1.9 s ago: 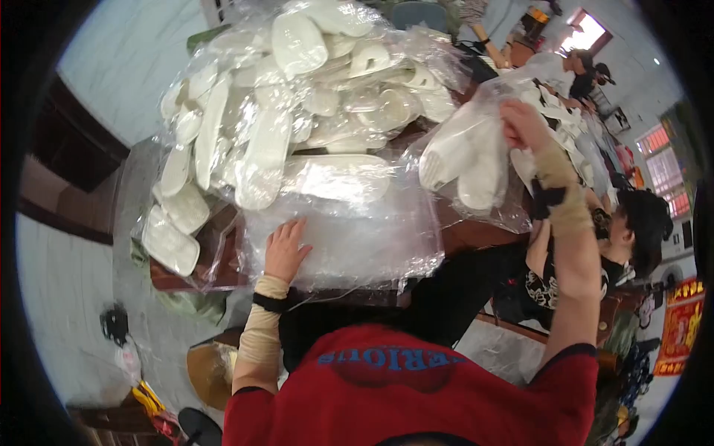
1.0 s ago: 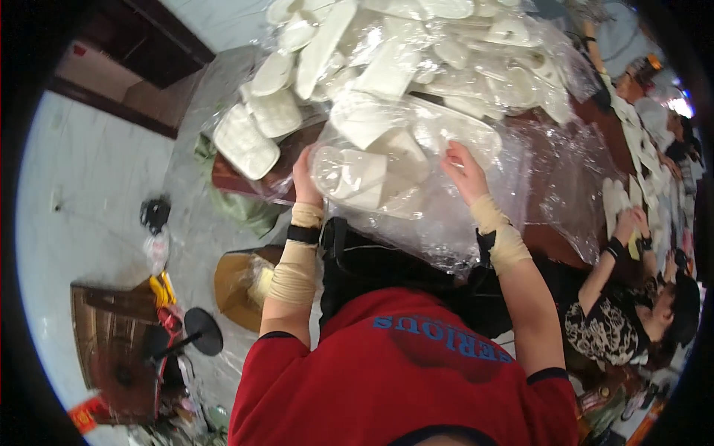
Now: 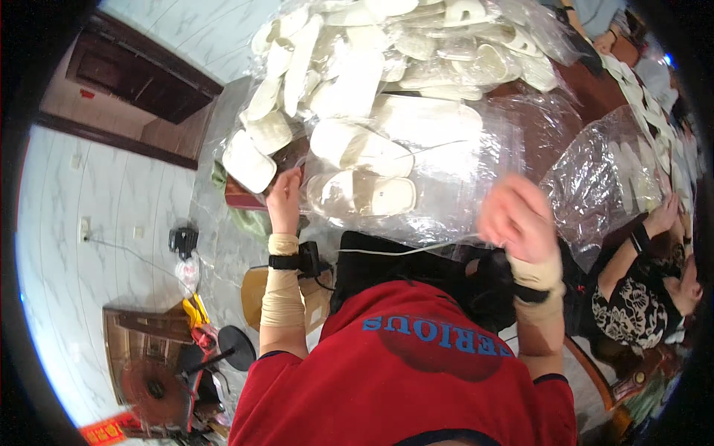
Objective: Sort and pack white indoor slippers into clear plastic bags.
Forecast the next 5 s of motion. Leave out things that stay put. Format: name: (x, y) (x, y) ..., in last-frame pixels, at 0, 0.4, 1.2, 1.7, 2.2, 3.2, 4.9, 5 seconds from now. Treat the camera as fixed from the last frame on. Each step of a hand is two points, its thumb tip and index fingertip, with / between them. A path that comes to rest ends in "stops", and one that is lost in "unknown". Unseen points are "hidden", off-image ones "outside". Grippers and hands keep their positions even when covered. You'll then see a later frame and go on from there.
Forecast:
clear plastic bag: (385, 178) (385, 178) (385, 178) (379, 179) (399, 184) (393, 188) (409, 195) (409, 196)
thin cable: (407, 250) (535, 355) hidden hidden hidden hidden hidden hidden
left hand: (294, 178)/(295, 170) (293, 169)/(295, 159) (334, 197)/(330, 175) (267, 174)/(270, 160) (317, 178)/(315, 159) (316, 184)/(313, 166) (324, 180)/(320, 161) (324, 179)/(321, 161)
right hand: (503, 189)/(495, 208) (569, 314)/(575, 307) (425, 172)/(424, 163) (318, 184)/(314, 162) (543, 139)/(527, 132) (460, 171)/(466, 163) (458, 153)/(454, 153) (458, 156)/(455, 155)

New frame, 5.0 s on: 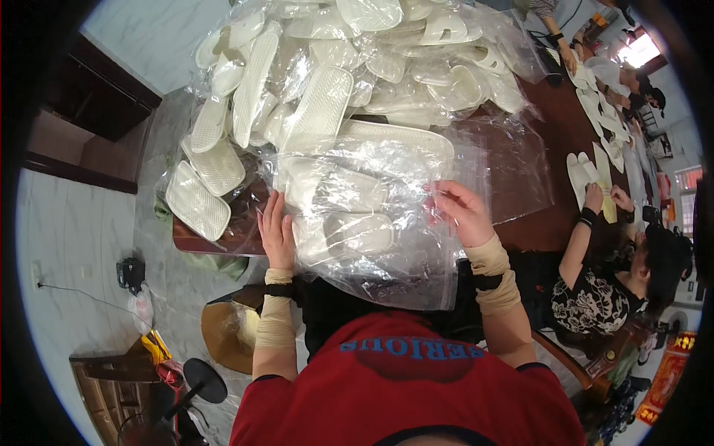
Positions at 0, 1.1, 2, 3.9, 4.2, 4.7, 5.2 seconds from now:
pair of white slippers: (339, 213) (339, 213) (430, 191) (426, 210) (433, 214) (501, 214) (429, 218)
clear plastic bag: (374, 223) (373, 221) (409, 212) (400, 211) (405, 218) (374, 194) (373, 198)
left hand: (287, 217)/(281, 195) (284, 216)/(279, 194) (290, 211)/(283, 192) (333, 200)/(339, 182) (325, 171)/(323, 173) (281, 171)/(275, 182) (278, 174)/(272, 185)
right hand: (439, 193)/(435, 192) (388, 208)/(377, 192) (420, 188)/(421, 175) (425, 216)/(421, 208) (420, 220)/(416, 211) (494, 214)/(495, 206) (414, 221)/(412, 212)

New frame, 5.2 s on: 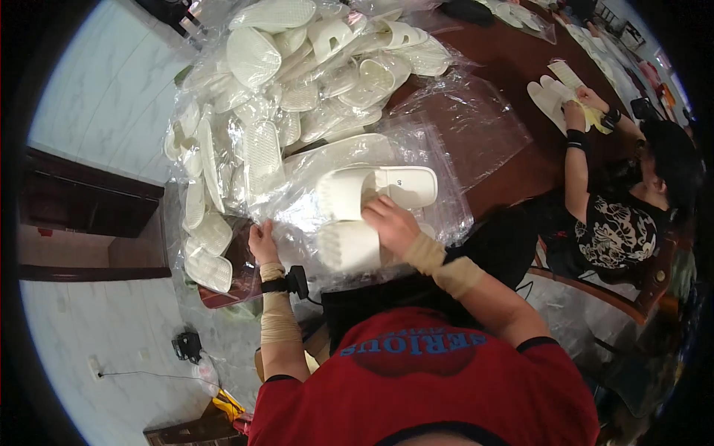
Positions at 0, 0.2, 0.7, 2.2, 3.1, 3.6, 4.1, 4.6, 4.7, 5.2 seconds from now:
pair of white slippers: (371, 215) (376, 217) (377, 221) (493, 77) stops
empty clear plastic bag: (469, 128) (469, 128) (469, 128) (487, 137) (346, 228) (348, 216) (353, 213) (350, 215) (350, 212) (346, 209)
left hand: (265, 221)/(265, 232) (262, 224)/(249, 218) (311, 225)/(307, 206) (313, 224)/(308, 206) (329, 225)/(317, 201) (311, 244)/(306, 219) (313, 236)/(303, 210) (336, 234)/(323, 209) stops
right hand: (372, 221)/(366, 215) (383, 218)/(372, 208) (385, 227)/(376, 221) (512, 116)/(508, 118) (408, 192)/(392, 180) (395, 191)/(384, 182) (396, 198)/(385, 186) (409, 213)/(389, 194) (416, 207)/(401, 190) (379, 144)/(381, 134)

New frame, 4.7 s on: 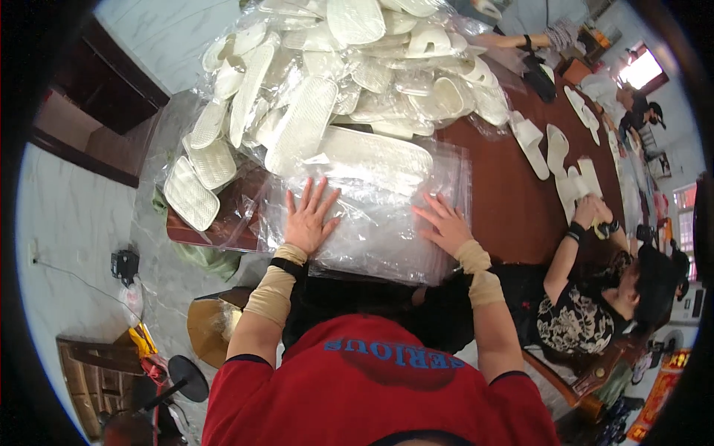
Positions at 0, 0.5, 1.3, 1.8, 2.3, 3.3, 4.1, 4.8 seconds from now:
white slipper: (377, 156) (376, 155) (517, 202) (454, 238) (456, 235) (423, 200) (473, 185) (496, 177)
white slipper: hidden hidden (530, 223) (430, 257) (429, 251) (429, 251) (429, 251) (523, 144)
clear plastic bag: (377, 158) (379, 160) (490, 192) (379, 237) (379, 233) (354, 204) (362, 202) (367, 195)
left hand: (336, 220)/(336, 190) (338, 219)/(337, 189) (337, 214)/(335, 187) (333, 216)/(331, 189) (330, 215)/(326, 186) (290, 203)/(293, 188) (277, 188)/(281, 196) (275, 185)/(280, 191)
right hand: (424, 226)/(417, 205) (415, 154)/(420, 146) (399, 204)/(383, 182) (490, 249)/(490, 235) (477, 245)/(479, 215) (462, 201)/(463, 195) (500, 202)/(501, 195) (451, 192)/(465, 157)

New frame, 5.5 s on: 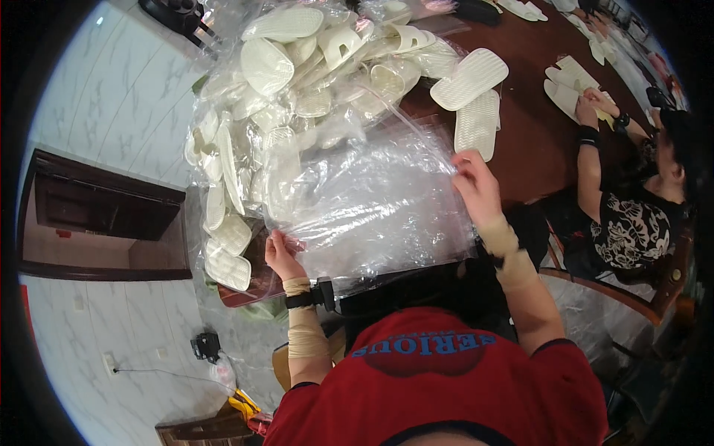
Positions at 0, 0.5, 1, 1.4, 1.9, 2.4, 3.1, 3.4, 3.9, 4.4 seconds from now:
clear plastic bag: (368, 195) (381, 204) (379, 209) (384, 207) (384, 205) (385, 206) (370, 217) stops
pair of white slippers: (281, 173) (281, 173) (281, 173) (281, 173) (281, 173) (281, 173) (281, 173) (281, 173) (279, 169) (325, 219)
clear plastic bag: (281, 173) (281, 173) (281, 173) (281, 173) (281, 173) (281, 173) (281, 173) (281, 173) (272, 164) (334, 211)
left hand: (273, 232)/(282, 236) (296, 246)/(300, 244) (294, 198)/(302, 198) (292, 206)/(293, 202) (290, 202)/(292, 200) (284, 201)/(285, 196) (353, 251)/(333, 214) stops
right hand: (453, 181)/(454, 165) (398, 210)/(389, 182) (452, 164)/(448, 153) (444, 166)/(448, 162) (453, 184)/(460, 181) (382, 228)/(365, 187) (404, 203)/(402, 174) (358, 188)/(352, 176) (248, 137)/(250, 125) (396, 205)/(377, 209)

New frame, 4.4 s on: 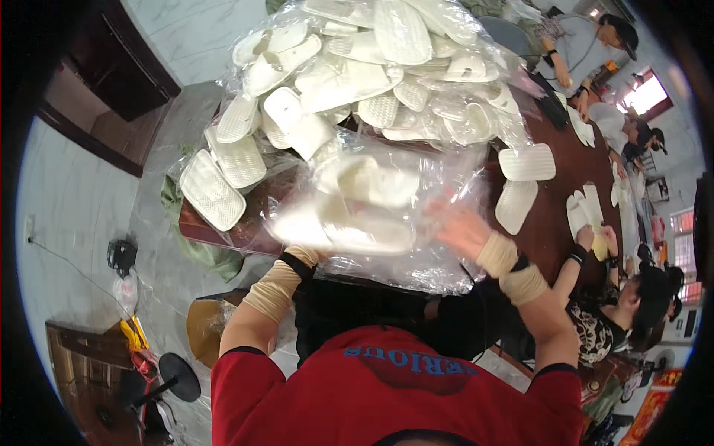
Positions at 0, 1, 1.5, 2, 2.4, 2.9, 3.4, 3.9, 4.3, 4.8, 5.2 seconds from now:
pair of white slippers: (355, 206) (376, 215) (407, 238) (380, 214) (384, 207) (368, 209) (478, 212) (379, 207) (507, 217) (549, 171) (548, 171)
clear plastic bag: (374, 204) (402, 228) (414, 242) (396, 226) (386, 219) (389, 218) (391, 219) (400, 216) stops
left hand: (358, 246)/(358, 207) (339, 235)/(342, 205) (354, 237)/(351, 198) (328, 220)/(334, 190) (303, 199)/(302, 168) (321, 218)/(319, 192) (322, 216)/(321, 190) unknown
right hand: (437, 232)/(421, 227) (494, 229)/(486, 228) (473, 256)/(459, 245) (386, 226)/(376, 209) (386, 218)/(375, 210) (380, 218)/(367, 214) (484, 214)/(479, 201) (366, 237)/(358, 220) (510, 229)/(513, 213) (548, 164)/(548, 161) (546, 169)/(546, 171)

